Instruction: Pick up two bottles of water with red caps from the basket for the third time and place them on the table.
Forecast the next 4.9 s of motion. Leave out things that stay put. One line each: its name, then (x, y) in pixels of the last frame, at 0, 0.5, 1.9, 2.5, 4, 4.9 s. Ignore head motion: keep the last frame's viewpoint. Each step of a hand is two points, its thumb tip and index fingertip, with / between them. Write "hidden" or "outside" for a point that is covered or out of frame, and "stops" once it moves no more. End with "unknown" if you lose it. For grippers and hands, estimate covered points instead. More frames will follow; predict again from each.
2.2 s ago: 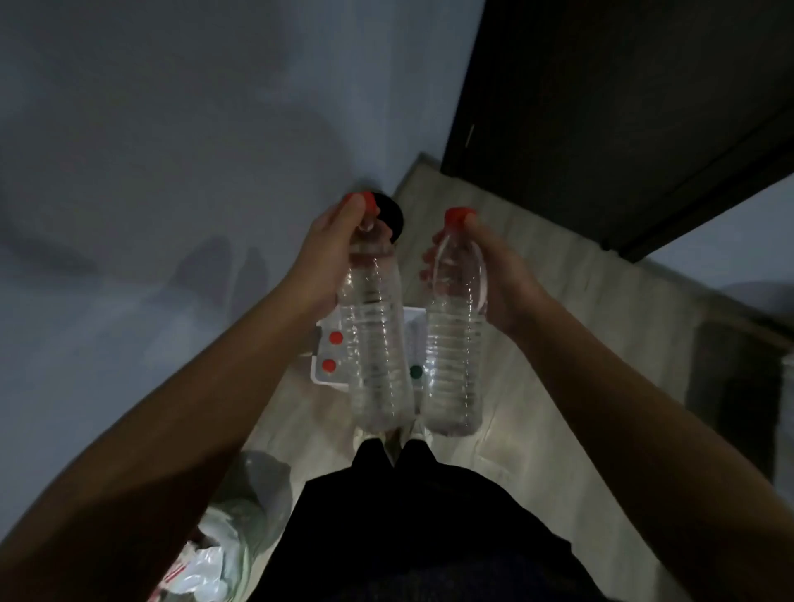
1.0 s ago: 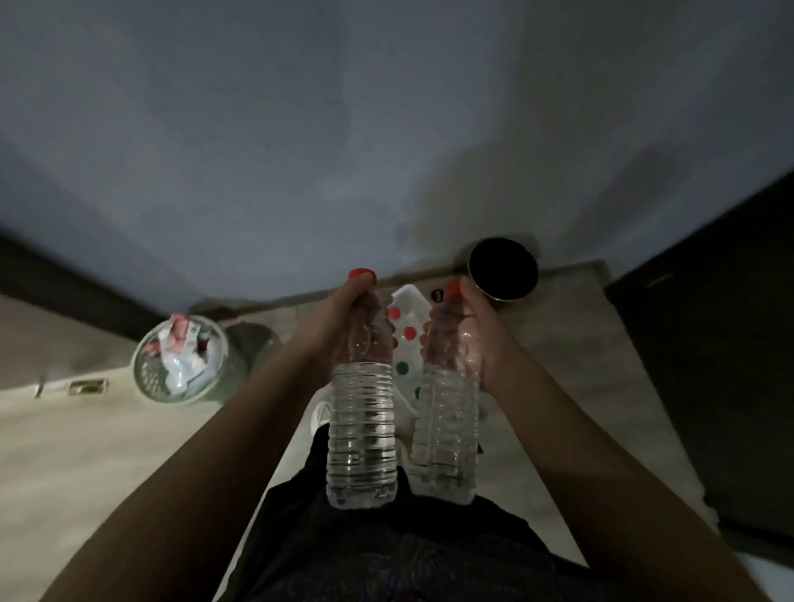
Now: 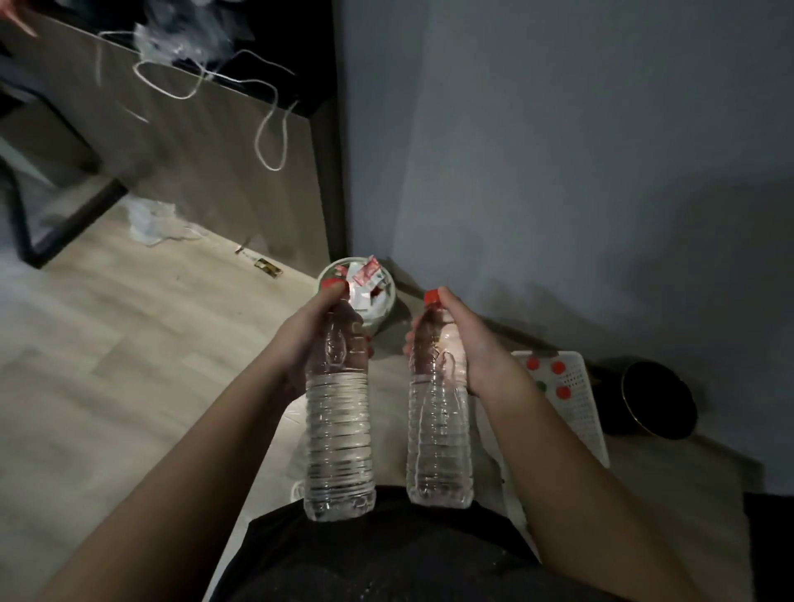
clear water bottle with red cap: (337, 403) (118, 405) outside outside outside outside
clear water bottle with red cap: (438, 402) (221, 369) outside outside outside outside
left hand: (350, 289)/(364, 323) (116, 289)/(136, 320) outside outside outside outside
right hand: (433, 291)/(413, 323) (209, 263)/(200, 308) outside outside outside outside

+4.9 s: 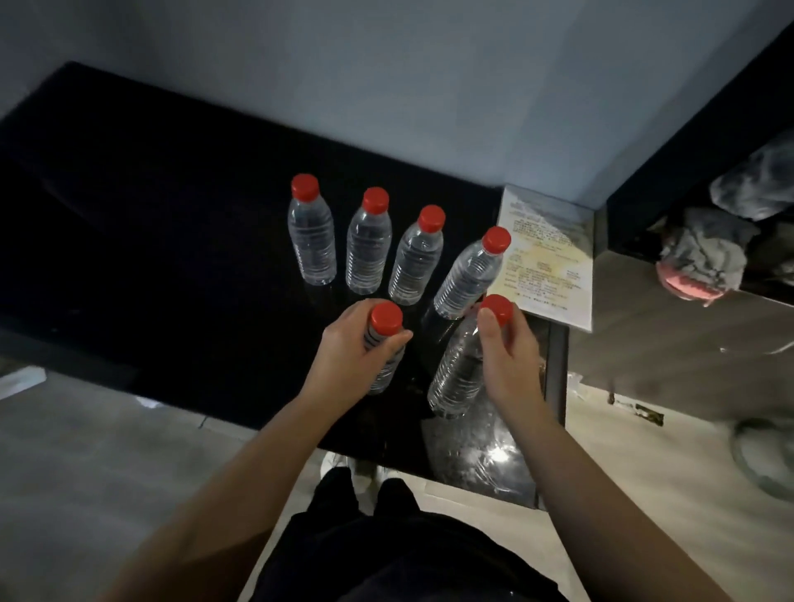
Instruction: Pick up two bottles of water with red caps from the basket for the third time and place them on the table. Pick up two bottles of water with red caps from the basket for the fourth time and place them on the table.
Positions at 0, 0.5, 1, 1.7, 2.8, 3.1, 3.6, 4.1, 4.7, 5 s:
clear water bottle with red cap: (382, 350) (381, 333) (381, 336) (405, 295) (403, 303) (403, 303) (403, 303) (403, 303) hidden hidden
clear water bottle with red cap: (466, 360) (444, 350) (453, 354) (471, 315) (462, 319) (462, 319) (462, 319) (462, 319) hidden hidden
left hand: (407, 334)/(399, 313) (402, 334)/(400, 303) (389, 371)/(382, 311) (414, 328)/(402, 280) (389, 349)/(380, 308) (395, 409)/(396, 374) (525, 584)/(532, 536) outside outside outside
right hand: (478, 311)/(472, 311) (456, 334)/(461, 318) (416, 373)/(457, 343) (438, 328)/(470, 312) (441, 368)/(488, 338) (484, 456)/(539, 436) outside outside outside outside

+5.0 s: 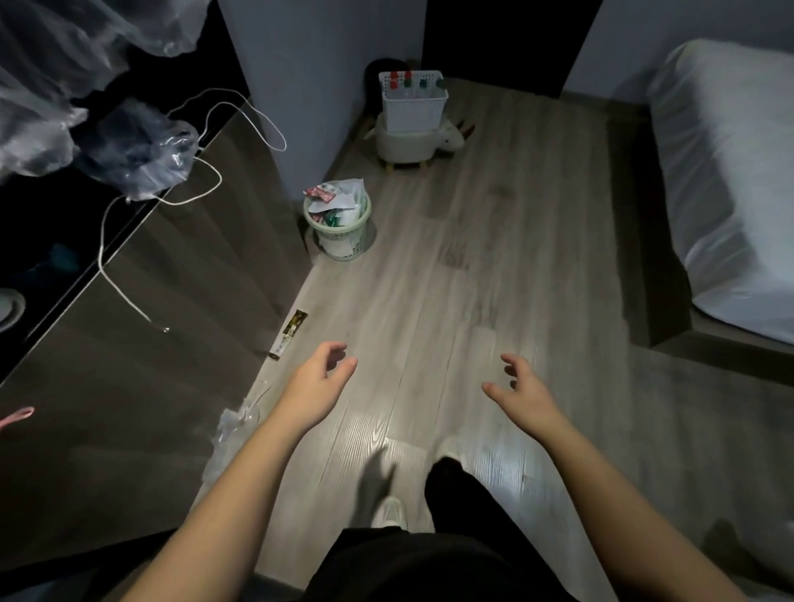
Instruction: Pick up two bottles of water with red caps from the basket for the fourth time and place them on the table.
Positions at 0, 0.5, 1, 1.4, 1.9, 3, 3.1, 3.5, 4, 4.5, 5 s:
clear water bottle with red cap: (395, 81) (395, 81) (395, 81) (395, 81) (395, 81) (395, 81) (395, 81) (395, 81) (397, 82) (400, 67) outside
clear water bottle with red cap: (408, 79) (408, 79) (408, 79) (408, 79) (408, 79) (408, 79) (408, 79) (408, 79) (409, 75) (411, 58) outside
left hand: (353, 357)/(346, 343) (403, 236)/(394, 234) (425, 167)/(417, 170) (407, 113)/(403, 118) (413, 60)/(411, 67) (398, 39)/(394, 43) (396, 47)/(392, 49) (398, 79)/(393, 75) (403, 77)/(400, 77) (405, 59)/(403, 62) outside
right hand: (482, 384)/(502, 355) (507, 249)/(517, 234) (507, 184)/(515, 174) (485, 126)/(495, 120) (478, 83)/(487, 81) (433, 36)/(436, 34) (426, 45)/(427, 43) (409, 83)/(408, 78) (405, 75)/(404, 75) (410, 55)/(408, 58) outside

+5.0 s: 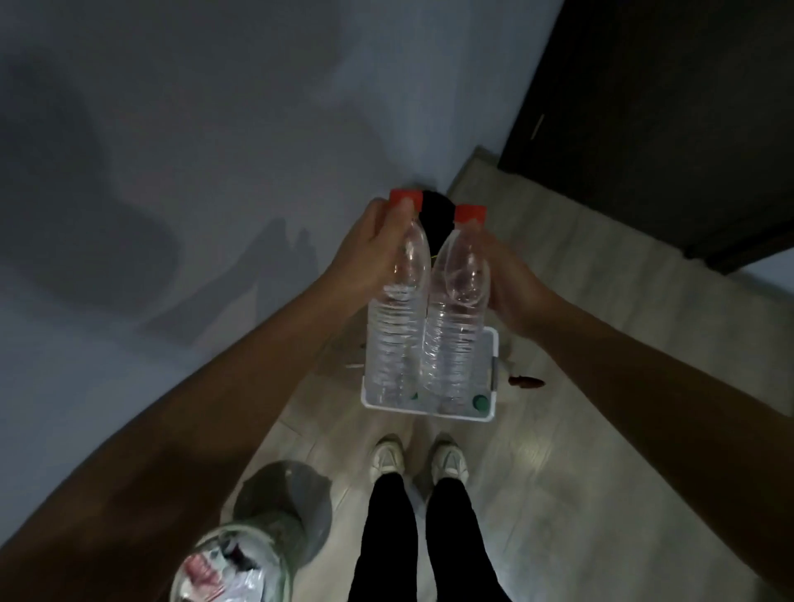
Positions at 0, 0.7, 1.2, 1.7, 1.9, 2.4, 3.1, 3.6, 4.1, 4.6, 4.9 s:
clear water bottle with red cap: (397, 304) (368, 534) (409, 528) outside outside outside hidden hidden hidden hidden hidden
clear water bottle with red cap: (455, 310) (489, 547) (545, 487) (496, 525) outside outside hidden hidden hidden hidden hidden
left hand: (409, 199)/(411, 223) (329, 374)/(390, 414) (386, 436)/(447, 477) outside outside unknown
right hand: (465, 221)/(442, 263) (485, 355)/(434, 418) (516, 350)/(465, 439) (423, 439)/(420, 520) outside outside unknown

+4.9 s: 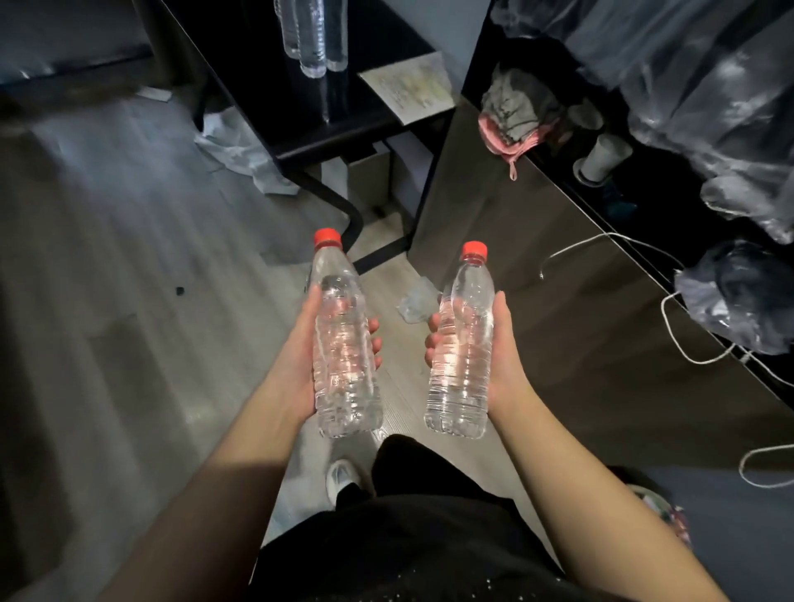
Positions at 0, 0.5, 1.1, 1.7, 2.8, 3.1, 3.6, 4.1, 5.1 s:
clear water bottle with red cap: (342, 338) (285, 228) (251, 108) (180, 37) outside outside outside outside outside
clear water bottle with red cap: (463, 343) (383, 220) (329, 89) (238, 30) outside outside outside outside outside
left hand: (326, 279)/(372, 316) (279, 185)/(308, 219) (242, 65)/(274, 106) outside/(210, 48) outside outside outside outside (235, 13)/(248, 3)
right hand: (487, 289)/(439, 312) (403, 189)/(372, 212) (349, 81)/(321, 93) (279, 31)/(249, 41) outside outside outside (238, 15)/(270, 19) (247, 40)/(273, 53)

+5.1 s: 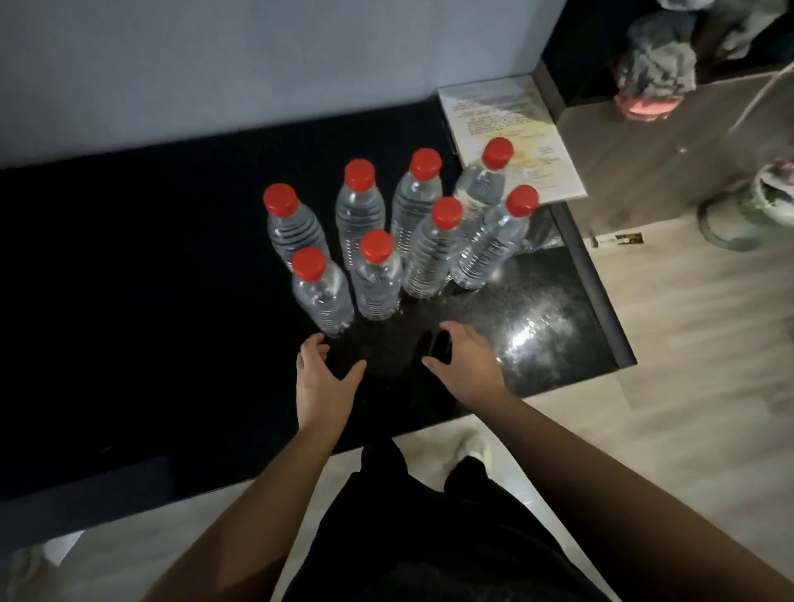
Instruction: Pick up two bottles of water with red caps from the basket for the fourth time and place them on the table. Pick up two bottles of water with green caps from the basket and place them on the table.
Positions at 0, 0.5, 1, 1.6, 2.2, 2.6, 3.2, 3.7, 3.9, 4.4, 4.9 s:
left hand: (363, 361)/(322, 333) (617, 411)/(595, 369) outside/(786, 399) outside outside outside outside outside outside outside outside
right hand: (425, 356)/(442, 322) (662, 450)/(681, 418) outside outside outside outside outside outside outside outside outside

